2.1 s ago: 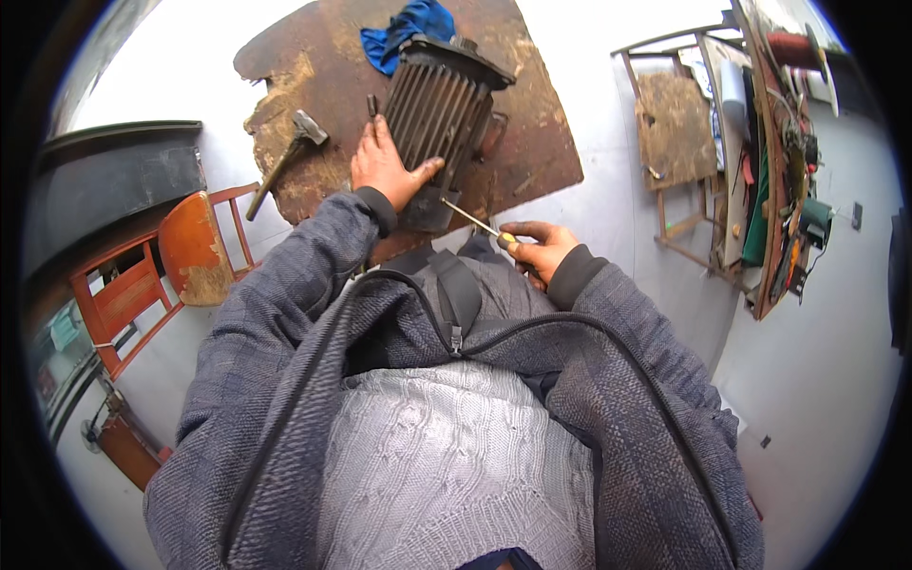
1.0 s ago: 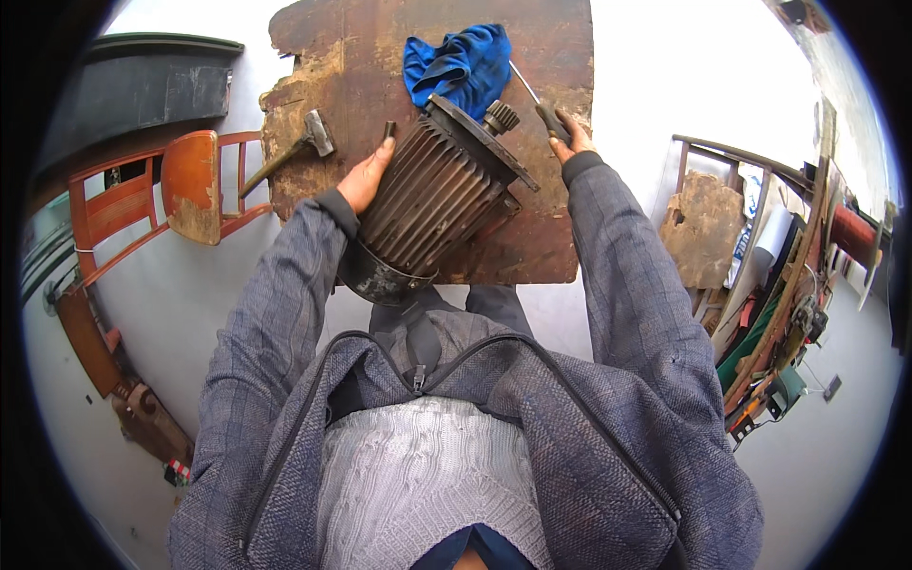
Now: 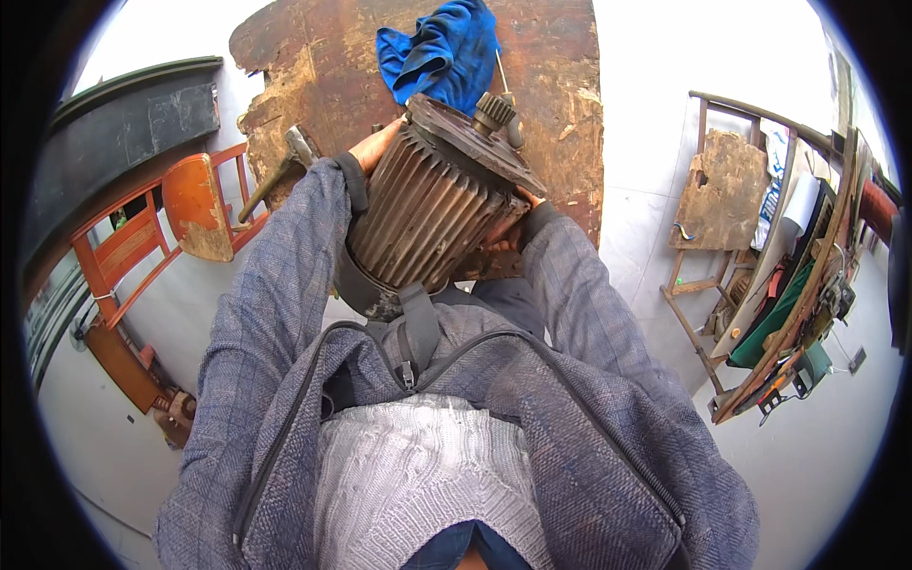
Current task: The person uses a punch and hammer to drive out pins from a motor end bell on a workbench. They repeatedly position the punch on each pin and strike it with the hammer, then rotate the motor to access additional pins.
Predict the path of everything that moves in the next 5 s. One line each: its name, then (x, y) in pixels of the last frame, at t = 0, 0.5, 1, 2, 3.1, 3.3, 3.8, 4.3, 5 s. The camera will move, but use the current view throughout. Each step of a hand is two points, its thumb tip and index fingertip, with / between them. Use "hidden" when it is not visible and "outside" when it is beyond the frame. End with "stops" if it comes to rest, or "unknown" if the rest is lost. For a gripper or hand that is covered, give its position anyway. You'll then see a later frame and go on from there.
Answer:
finned electric motor: (432, 204) (416, 225) (462, 224) (508, 248) (474, 278) (476, 282) (471, 269) (478, 264) (492, 260)
left hand: (402, 116)/(424, 129) (353, 178)/(375, 179) (377, 200)/(387, 199) (435, 198)/(452, 173) (444, 324)/(478, 297) (462, 326)/(461, 300) (461, 307)/(436, 283) (452, 284)/(453, 267) (472, 276)/(471, 237)
right hand: (515, 180)/(490, 198) (488, 188)/(467, 208) (511, 185)/(498, 194) (563, 223)/(566, 202) (597, 306)/(603, 299) (595, 309)/(600, 303) (592, 309)/(596, 302) (596, 308)/(599, 302) (589, 306)/(592, 299)

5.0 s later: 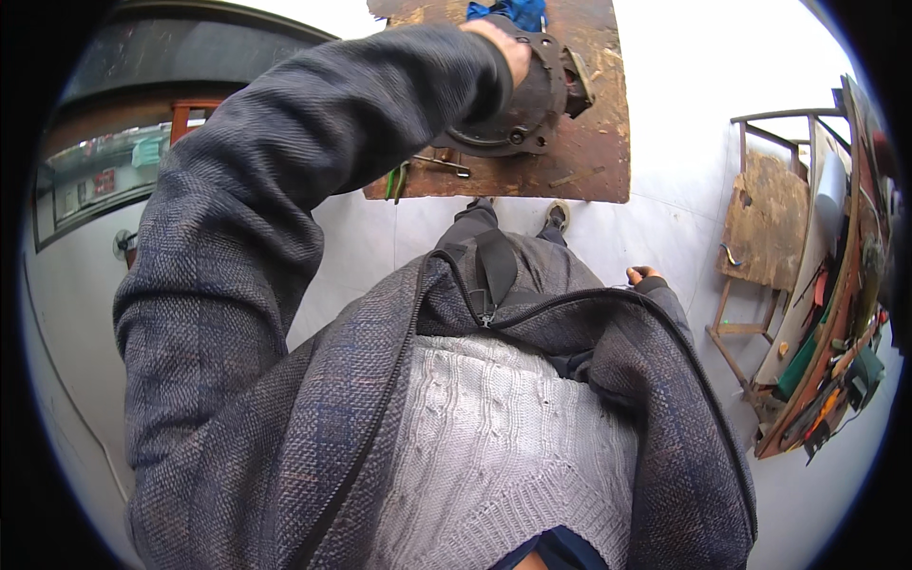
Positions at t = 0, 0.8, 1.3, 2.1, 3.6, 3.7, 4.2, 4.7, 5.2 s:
left hand: (500, 81)/(503, 55) (453, 173)/(443, 159) (443, 181)/(437, 171) (468, 144)/(464, 132) (445, 125)/(431, 117) (411, 123)/(398, 118) (389, 144)/(380, 137) (372, 54)/(359, 36) (508, 48)/outside
right hand: (626, 268)/(631, 269) (572, 275)/(583, 274) (574, 289)/(584, 290) (581, 299)/(591, 301) (616, 307)/(625, 306) (617, 305)/(625, 305) (598, 297)/(613, 298) (638, 331)/(644, 336) (701, 348)/(702, 352)

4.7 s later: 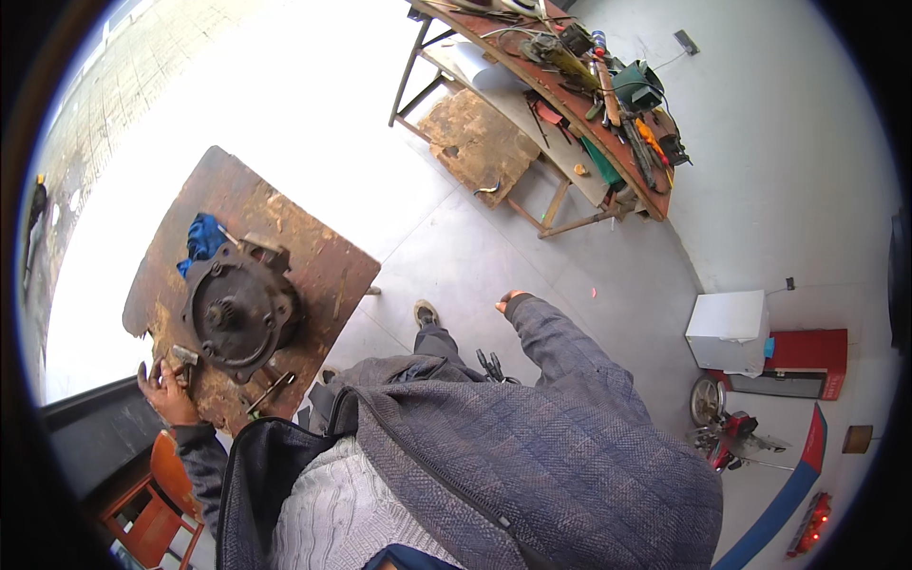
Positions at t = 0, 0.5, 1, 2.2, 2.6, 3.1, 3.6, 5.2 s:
steel impact driver (punch): hidden (595, 71) (595, 71) (595, 58) (604, 33) (534, 47) (410, 206) (177, 301)
left hand: (163, 365)/(146, 360) (199, 295)/(158, 278) (324, 133)/(294, 107) (499, 73)/(473, 51) (534, 66)/(518, 45) (512, 94)/(504, 93) (343, 270)/(357, 267) (225, 334)/(210, 345)
right hand: (494, 306)/(503, 302) (539, 253)/(545, 252) (553, 206)/(554, 205) (583, 67)/(594, 63) (611, 25)/(607, 26) (532, 42)/(511, 34) (455, 181)/(415, 170) (175, 280)/(160, 310)

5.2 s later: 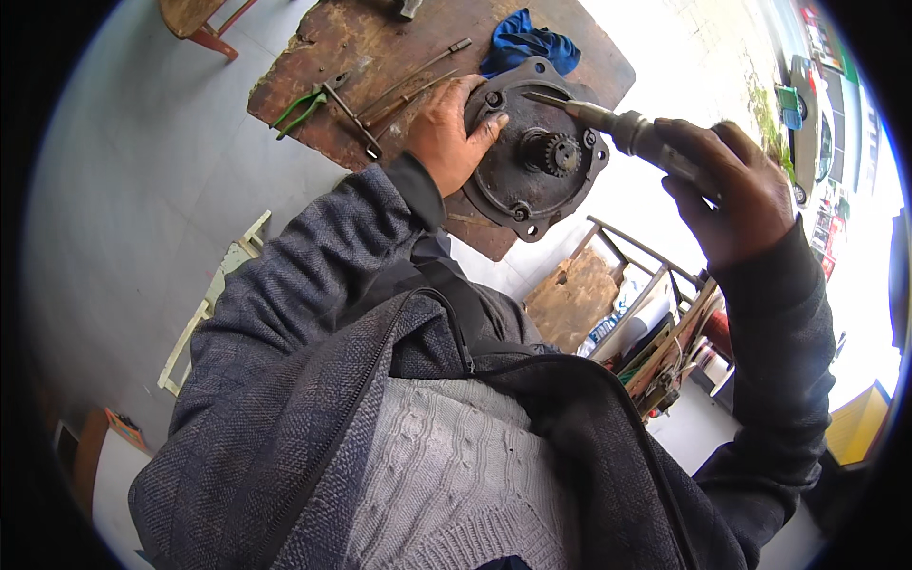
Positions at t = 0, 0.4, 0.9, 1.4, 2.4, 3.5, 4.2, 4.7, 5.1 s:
steel impact driver (punch): (636, 135) (584, 97) (558, 87) (569, 96) (590, 125) (661, 178) (657, 161) (663, 170) (600, 287)
right hand: (683, 183)/(664, 135) (655, 122)/(603, 96) (619, 92)/(564, 75) (588, 106)/(576, 81) (596, 129)/(616, 133) (681, 202)/(685, 180) (668, 172)/(671, 173) (686, 196)/(680, 166) (626, 322)/(631, 283)

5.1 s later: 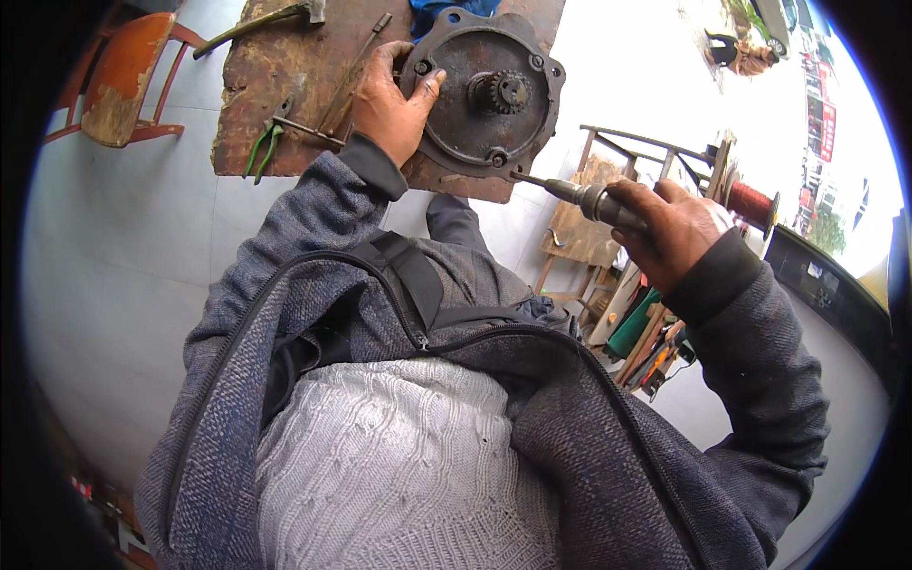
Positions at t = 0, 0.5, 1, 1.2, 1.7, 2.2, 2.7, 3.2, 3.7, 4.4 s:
finned electric motor: (479, 94) (480, 97) (480, 96) (481, 96) (479, 94) (481, 98) (485, 98) (454, 85) stops
steel impact driver (punch): (598, 204) (584, 211) (553, 245) (565, 234) (568, 227) (564, 214) (562, 218) (440, 203) (100, 213) (116, 261)
left hand: (439, 74)/(412, 49) (441, 74)/(413, 51) (441, 74)/(415, 50) (440, 75)/(414, 51) (435, 70)/(410, 47) (444, 81)/(421, 53) (450, 86)/(426, 55) (389, 213)/(421, 122) (117, 200)/(113, 194) (120, 243)/(118, 240)
right hand: (635, 231)/(627, 191) (609, 240)/(610, 206) (566, 290)/(579, 242) (582, 279)/(591, 232) (588, 269)/(596, 225) (592, 257)/(588, 209) (566, 237)/(578, 226) (434, 234)/(459, 179) (248, 77)/(272, 69) (272, 22)/(288, 19)

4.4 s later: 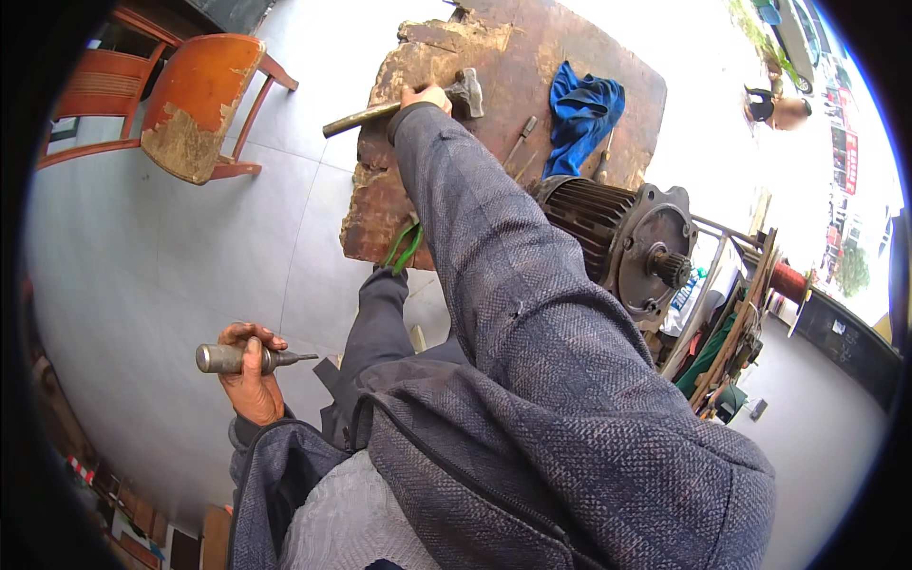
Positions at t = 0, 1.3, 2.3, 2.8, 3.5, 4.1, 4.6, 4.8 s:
finned electric motor: (627, 245) (633, 241) (610, 225) (608, 222) (606, 217) (608, 208) stops
steel impact driver (punch): (249, 359) (567, 231) (552, 216) (548, 212) (555, 210) stops
short-handled hammer: (415, 103) (740, 240) (677, 222) (729, 288) (722, 294) (645, 321) (622, 335) (641, 326)
left hand: (256, 340)/(249, 334) (597, 241)/(579, 223) (588, 235)/(561, 218) (584, 230)/(558, 217) (589, 228)/(560, 222) (598, 233)/(567, 224) stops
right hand: (405, 92)/(420, 92) (729, 278)/(716, 272) (676, 246)/(670, 248) (706, 311)/(702, 309) (699, 315)/(693, 315) (632, 338)/(641, 331) (624, 350)/(638, 336) (629, 343)/(642, 332)

